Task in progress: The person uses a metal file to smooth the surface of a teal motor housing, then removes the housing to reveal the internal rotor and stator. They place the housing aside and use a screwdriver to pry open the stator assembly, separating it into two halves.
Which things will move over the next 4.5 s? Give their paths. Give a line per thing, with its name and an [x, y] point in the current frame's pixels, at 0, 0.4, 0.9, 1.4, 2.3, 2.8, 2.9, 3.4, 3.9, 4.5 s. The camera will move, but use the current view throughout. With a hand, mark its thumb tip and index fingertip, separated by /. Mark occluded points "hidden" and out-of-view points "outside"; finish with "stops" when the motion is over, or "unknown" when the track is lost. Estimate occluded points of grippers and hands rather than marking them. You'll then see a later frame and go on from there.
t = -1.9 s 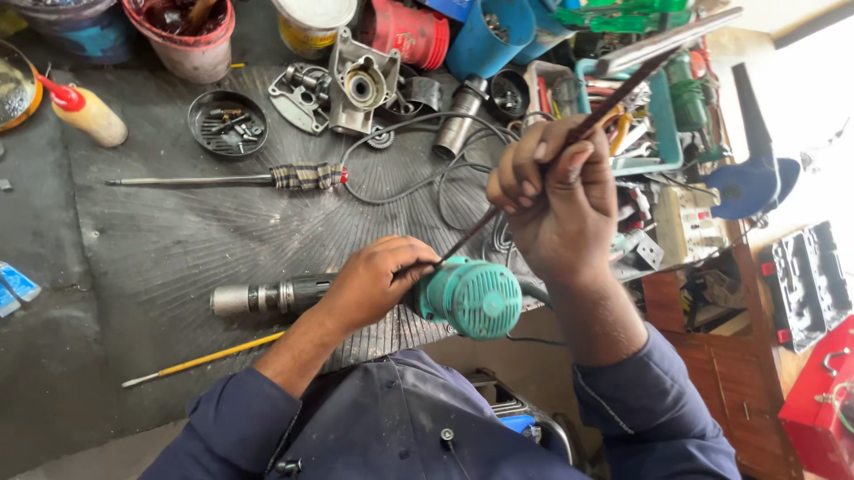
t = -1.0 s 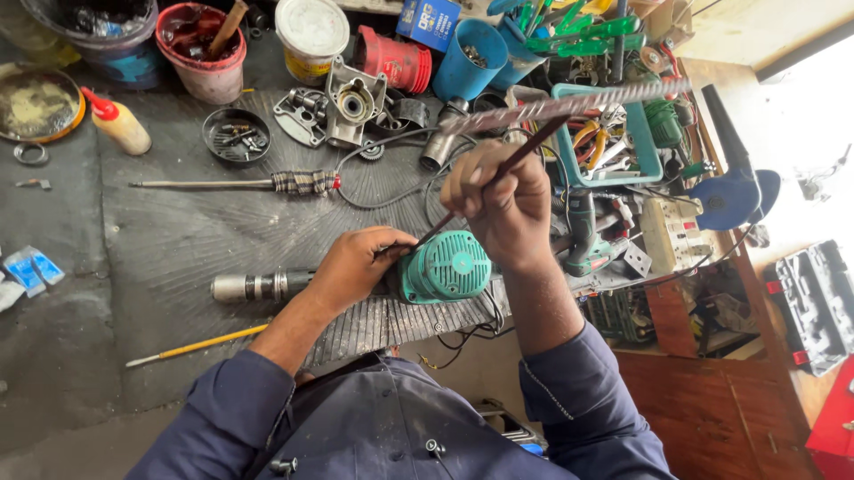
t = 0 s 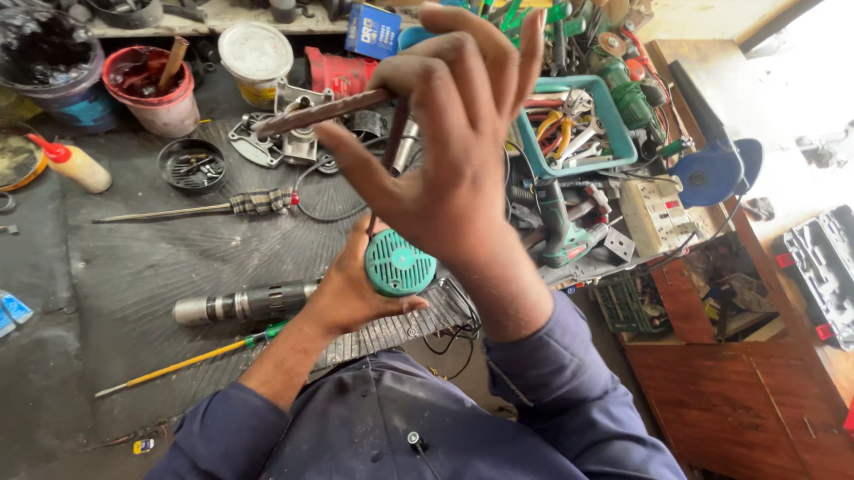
dark red rebar T-handle wrench: [400, 120] [386, 156] [415, 118] [420, 110] [410, 123] [409, 120] [404, 124] [400, 134] [392, 141] [392, 134]
left hand: [426, 309]/[385, 206] [423, 307]/[397, 230] [420, 306]/[394, 229] [423, 306]/[388, 224] [412, 196]/[412, 185] [415, 216]/[420, 170] [398, 208]/[416, 151] [411, 229]/[369, 193] [397, 229]/[394, 209] [390, 230]/[378, 201]
right hand: [321, 129]/[379, 83] [368, 134]/[386, 148] [440, 36]/[394, 140] [444, 51]/[400, 115] [445, 95]/[406, 109] [392, 152]/[397, 123] [401, 143]/[400, 118] [374, 168]/[374, 139] [369, 189]/[367, 139] [368, 195]/[364, 141]

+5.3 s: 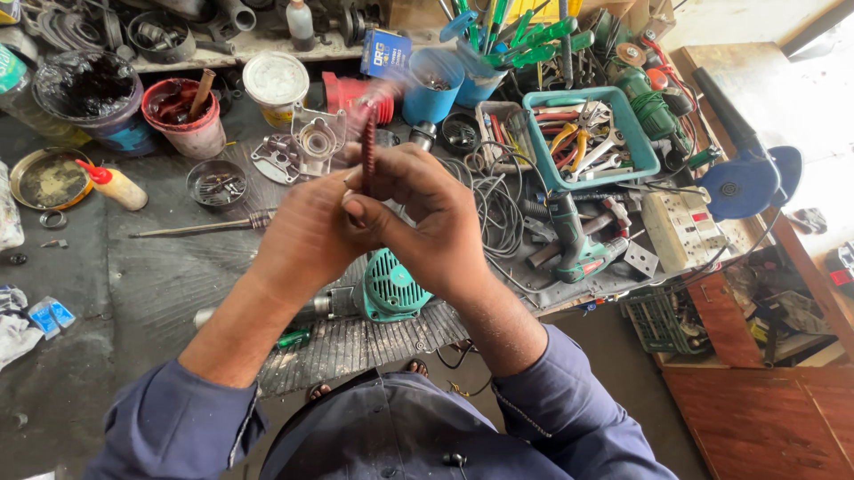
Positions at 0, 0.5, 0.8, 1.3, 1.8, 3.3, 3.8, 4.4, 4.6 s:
dark red rebar T-handle wrench: [368, 144] [380, 131] [371, 139] [439, 156] [556, 263] [507, 252] [481, 272] [500, 257] [475, 223]
left hand: [390, 234]/[386, 185] [390, 241]/[388, 210] [377, 282]/[365, 233] [372, 270]/[386, 255] [379, 268]/[386, 259] [445, 311]/[455, 279] [428, 290]/[423, 275] [443, 299]/[436, 272] [440, 289]/[423, 265]
right hand: [352, 206]/[353, 166] [370, 185]/[354, 146] [351, 198]/[347, 151] [461, 152]/[433, 96] [522, 297]/[512, 245] [434, 280]/[522, 273] [402, 252]/[456, 272] [564, 171]/[523, 212] [553, 187]/[473, 203]

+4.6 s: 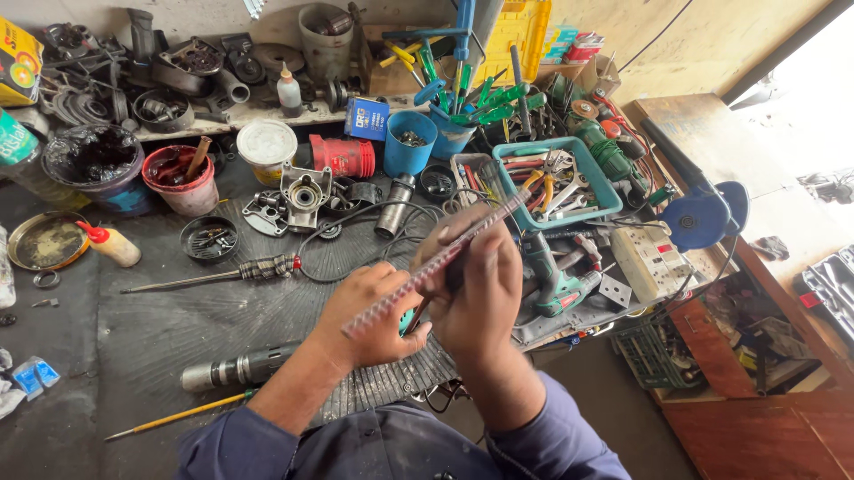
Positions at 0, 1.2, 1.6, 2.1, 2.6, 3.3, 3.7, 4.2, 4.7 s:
dark red rebar T-handle wrench: [443, 264] [466, 254] [454, 256] [453, 257] [475, 245] [482, 243] [492, 263] [487, 251] [480, 268]
left hand: [424, 331]/[407, 309] [424, 335]/[413, 312] [422, 334]/[403, 318] [428, 337]/[418, 312] [437, 340]/[415, 320] [435, 333]/[423, 315] stops
right hand: [507, 229]/[441, 247] [482, 261]/[467, 253] [477, 235]/[442, 258] [471, 226]/[449, 264] [480, 192]/[472, 278] [533, 242]/[481, 254] [524, 231]/[483, 254] [513, 193]/[477, 264] [489, 197]/[485, 285]

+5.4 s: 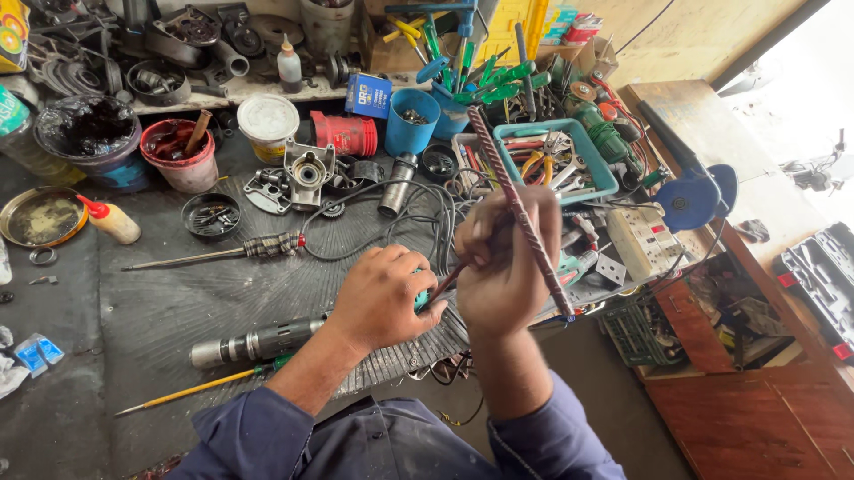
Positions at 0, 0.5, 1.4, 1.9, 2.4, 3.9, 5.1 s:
dark red rebar T-handle wrench: [510, 220] [511, 216] [510, 221] [501, 223] [509, 229] [489, 242] [454, 225]
left hand: [442, 307]/[429, 291] [444, 307]/[429, 292] [445, 310]/[427, 290] [444, 308]/[428, 287] [443, 310]/[426, 291] [438, 311]/[453, 308] [441, 290]/[430, 264]
right hand: [532, 205]/[507, 211] [545, 193]/[491, 223] [539, 187]/[493, 223] [531, 198]/[483, 240] [543, 211]/[494, 239] [493, 182]/[501, 272] [453, 271]/[434, 244]

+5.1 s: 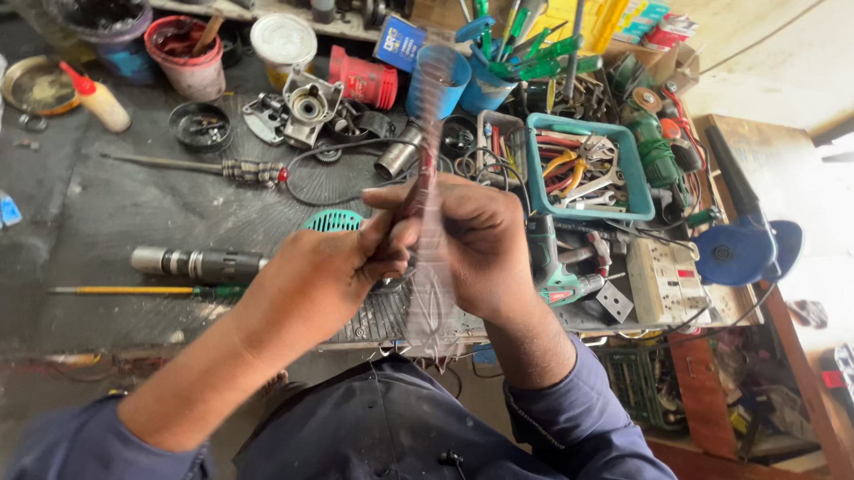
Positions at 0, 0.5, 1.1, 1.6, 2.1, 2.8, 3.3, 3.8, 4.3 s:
dark red rebar T-handle wrench: [422, 193] [424, 205] [386, 194] [391, 208] [387, 211] [423, 250] [428, 257] [443, 251] [421, 219]
left hand: [397, 266]/[396, 235] [381, 270]/[389, 231] [381, 274]/[367, 260] [375, 265]/[379, 228] [376, 284]/[378, 278] [375, 291]/[424, 251] [377, 289]/[400, 277] [388, 302]/[406, 267] [371, 299]/[406, 228]
right hand: [386, 238]/[380, 204] [370, 241]/[410, 220] [371, 232]/[358, 206] [351, 256]/[391, 240] [378, 240]/[364, 218] [397, 266]/[409, 235] [396, 273]/[395, 247] [379, 259]/[402, 223] [374, 247]/[385, 204]

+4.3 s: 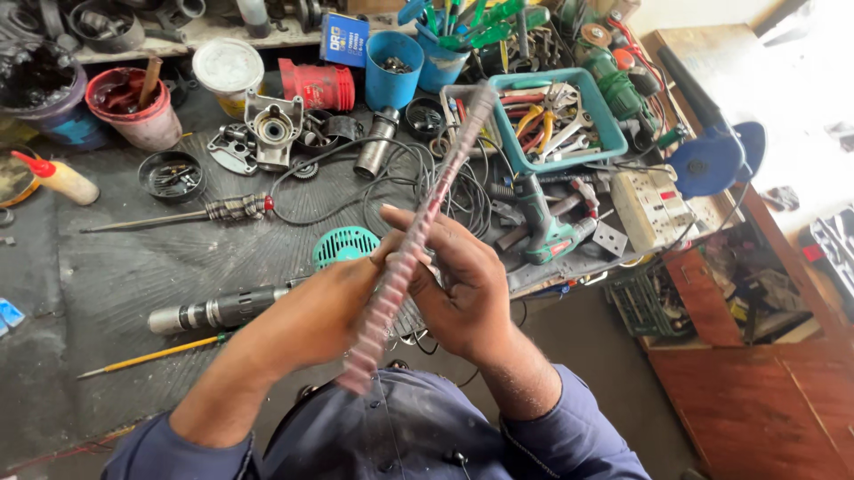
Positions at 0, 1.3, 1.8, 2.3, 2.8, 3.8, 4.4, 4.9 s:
dark red rebar T-handle wrench: [424, 220] [448, 223] [473, 252] [442, 239] [434, 269] [465, 265] [437, 268] [250, 188]
left hand: [395, 304]/[409, 229] [397, 295]/[411, 251] [419, 304]/[431, 258] [424, 293]/[430, 271] [420, 307]/[410, 268] [394, 303]/[434, 283] [401, 297]/[424, 265] [298, 212]/[311, 213]
right hand: [391, 260]/[392, 218] [396, 266]/[390, 240] [418, 274]/[426, 243] [422, 311]/[439, 284] [389, 312]/[395, 296] [387, 301]/[397, 293] [386, 305]/[395, 296] [384, 301]/[392, 287]

